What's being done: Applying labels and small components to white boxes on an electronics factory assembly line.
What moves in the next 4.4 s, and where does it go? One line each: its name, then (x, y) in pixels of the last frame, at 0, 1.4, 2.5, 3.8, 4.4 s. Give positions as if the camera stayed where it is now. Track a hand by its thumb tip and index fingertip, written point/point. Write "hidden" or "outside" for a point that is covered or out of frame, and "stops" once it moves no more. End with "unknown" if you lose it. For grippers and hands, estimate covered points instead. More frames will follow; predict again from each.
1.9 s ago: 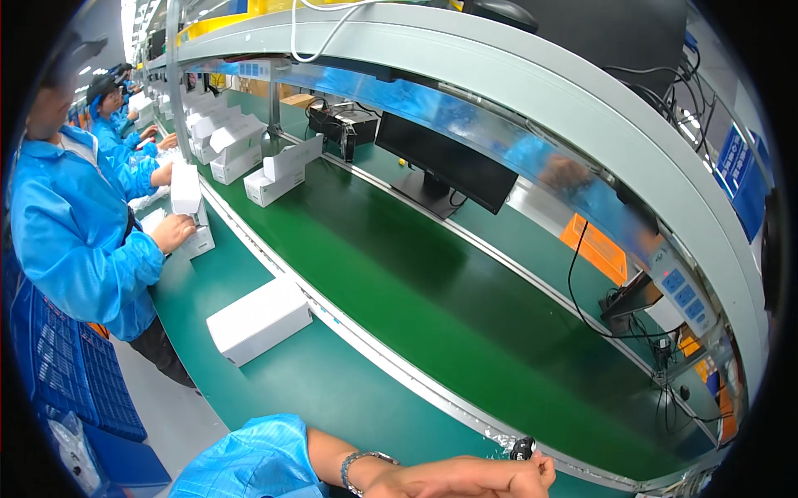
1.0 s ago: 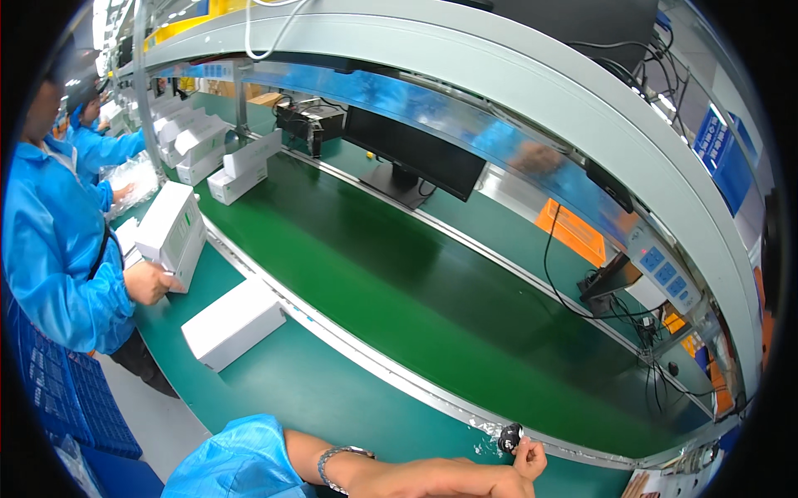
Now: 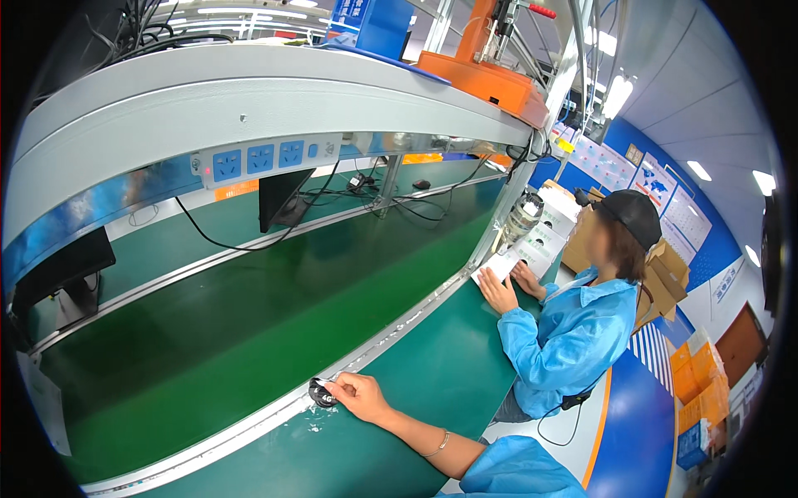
white box with green lettering: (499, 268) (499, 268) (280, 486) (274, 497) (283, 496)
left hand: outside outside outside/(248, 450) outside/(269, 478) outside/(268, 479)
right hand: (326, 384)/(338, 390) (326, 384)/(337, 391) (375, 484)/(344, 449) outside/(342, 489) outside/(336, 495)

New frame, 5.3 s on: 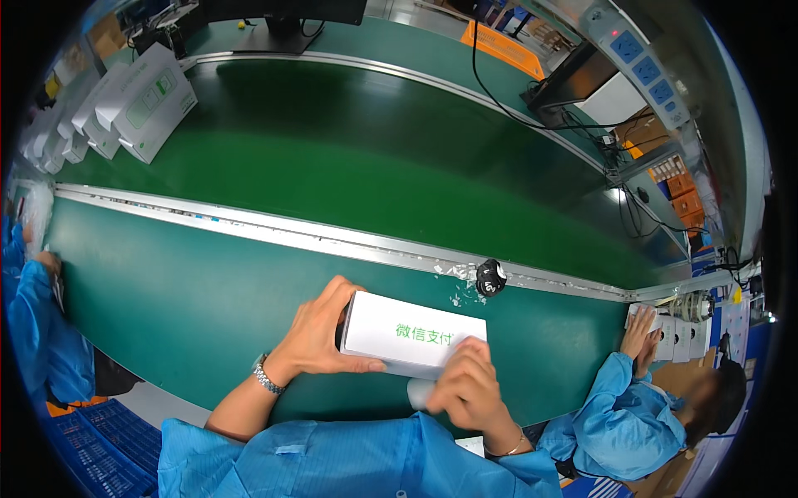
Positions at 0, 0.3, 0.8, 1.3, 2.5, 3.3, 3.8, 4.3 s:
white box with green lettering: (414, 336) (384, 337) (154, 265) stops
white box with green lettering: hidden hidden hidden hidden hidden (604, 352) (604, 352) (628, 345)
left hand: (384, 369)/(366, 297) (345, 371)/(325, 304) (154, 338)/(105, 299) (496, 496)/outside outside/(416, 476) outside outside/(441, 487) (392, 350)/(368, 354)
right hand: (429, 393)/(436, 396) (512, 320)/(516, 320) (482, 284)/(493, 284) (496, 281)/(519, 275) (525, 285)/(527, 284) (523, 282)/(524, 283) (510, 284)/(512, 289) (591, 333)/(626, 348)

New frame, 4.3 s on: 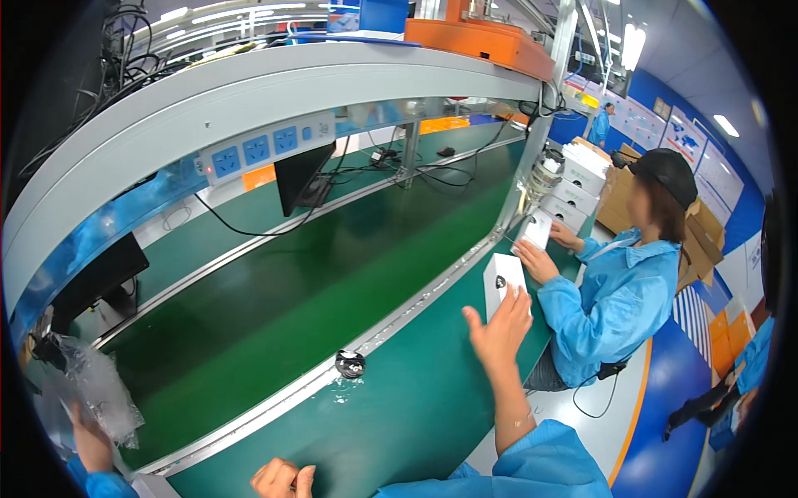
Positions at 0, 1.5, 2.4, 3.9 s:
white box with green lettering: (505, 284) (347, 446) (345, 429) (346, 426)
left hand: (305, 466)/(298, 478) (347, 482)/(302, 442) (327, 478)/(283, 436) (334, 465)/(294, 426)
right hand: (473, 307)/(512, 283) (364, 461)/(364, 452) (345, 452)/(349, 449) (393, 439)/(403, 418)

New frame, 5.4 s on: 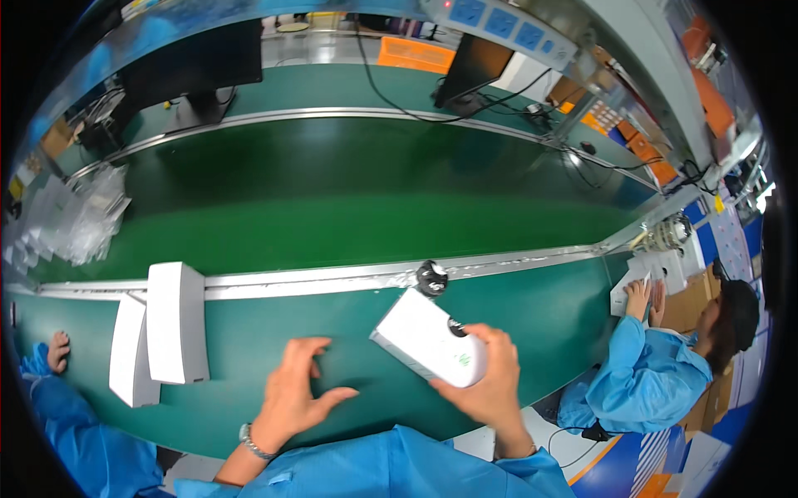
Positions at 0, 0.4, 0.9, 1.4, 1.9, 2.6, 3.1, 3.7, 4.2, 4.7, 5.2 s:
white box with green lettering: (428, 339) (327, 345) (320, 343) (328, 346) (330, 343) (325, 341) (324, 339) (321, 343) (320, 341) (310, 337) (310, 337)
clump of round black stickers: (431, 278) (431, 278) (431, 278) (431, 278) (431, 278) (431, 278) (431, 278) (431, 278) (433, 278) (426, 382) (293, 432)
left hand: (345, 390)/(326, 348) (290, 347)/(287, 299) (308, 384)/(258, 320) (307, 380)/(266, 318) (307, 378)/(268, 316) (310, 378)/(265, 307) (312, 380)/(267, 307) (303, 380)/(265, 321) (305, 380)/(261, 319) (308, 387)/(255, 325) (308, 430)/(293, 411)
right hand: (446, 374)/(475, 323) (338, 442)/(339, 384) (344, 365)/(344, 350) (337, 368)/(339, 352) (339, 372)/(337, 358) (339, 377)/(342, 370) (335, 380)/(341, 358) (384, 350)/(385, 350) (438, 289)/(457, 253) (441, 372)/(424, 370) (320, 426)/(316, 405)

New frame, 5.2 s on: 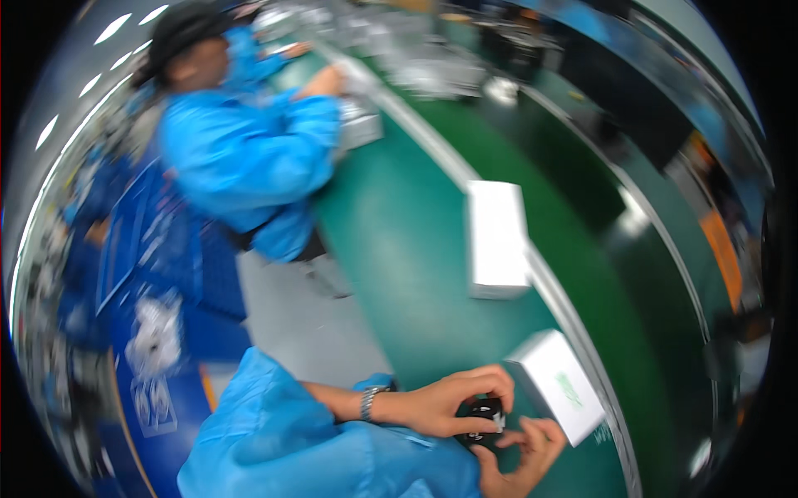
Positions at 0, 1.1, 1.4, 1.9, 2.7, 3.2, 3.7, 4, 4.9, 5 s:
clump of round black stickers: (481, 421) (286, 486) (286, 486) (286, 486) (286, 486) (300, 485) (146, 423) hidden hidden hidden
left hand: (490, 431)/(503, 411) (399, 387)/(399, 381) (352, 398)/(354, 404) (364, 463)/(368, 466) (337, 474)/(336, 476) (336, 494)/(328, 495) (180, 416)/(173, 423) (175, 369)/(167, 366) (414, 318)/(398, 325) (407, 306)/(389, 315)
right hand: (497, 437)/(522, 427) (500, 432)/(504, 424) (472, 425)/(473, 418) (395, 359)/(392, 348) (273, 351)/(272, 346) (264, 346)/(263, 342) (274, 365)/(273, 362) (297, 366)/(295, 360) (470, 440)/(512, 422) (469, 441)/(509, 424)

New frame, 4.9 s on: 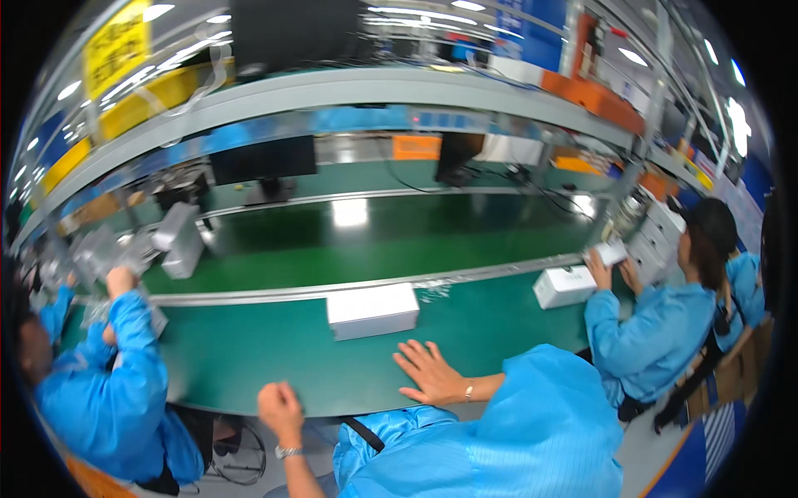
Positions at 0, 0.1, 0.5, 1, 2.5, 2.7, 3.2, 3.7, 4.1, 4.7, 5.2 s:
white box with green lettering: (372, 310) (372, 310) (372, 310) (380, 310) (232, 308) stops
white box with green lettering: (565, 286) (565, 286) (565, 286) (567, 291) (409, 328) stops
left hand: (284, 382)/(284, 396) (276, 385)/(275, 400) (299, 363)/(286, 364) (375, 333)/(349, 285) (406, 365)/(377, 318) (406, 362)/(378, 318) stops
right hand: (402, 389)/(397, 354) (402, 391)/(399, 357) (425, 361)/(428, 336) (559, 276)/(587, 276) (423, 348)/(425, 337) (422, 348)/(425, 339) (421, 349)/(423, 340) (422, 344)/(423, 336) (425, 344)/(425, 334) (420, 344)/(417, 336) (425, 339)/(423, 326)

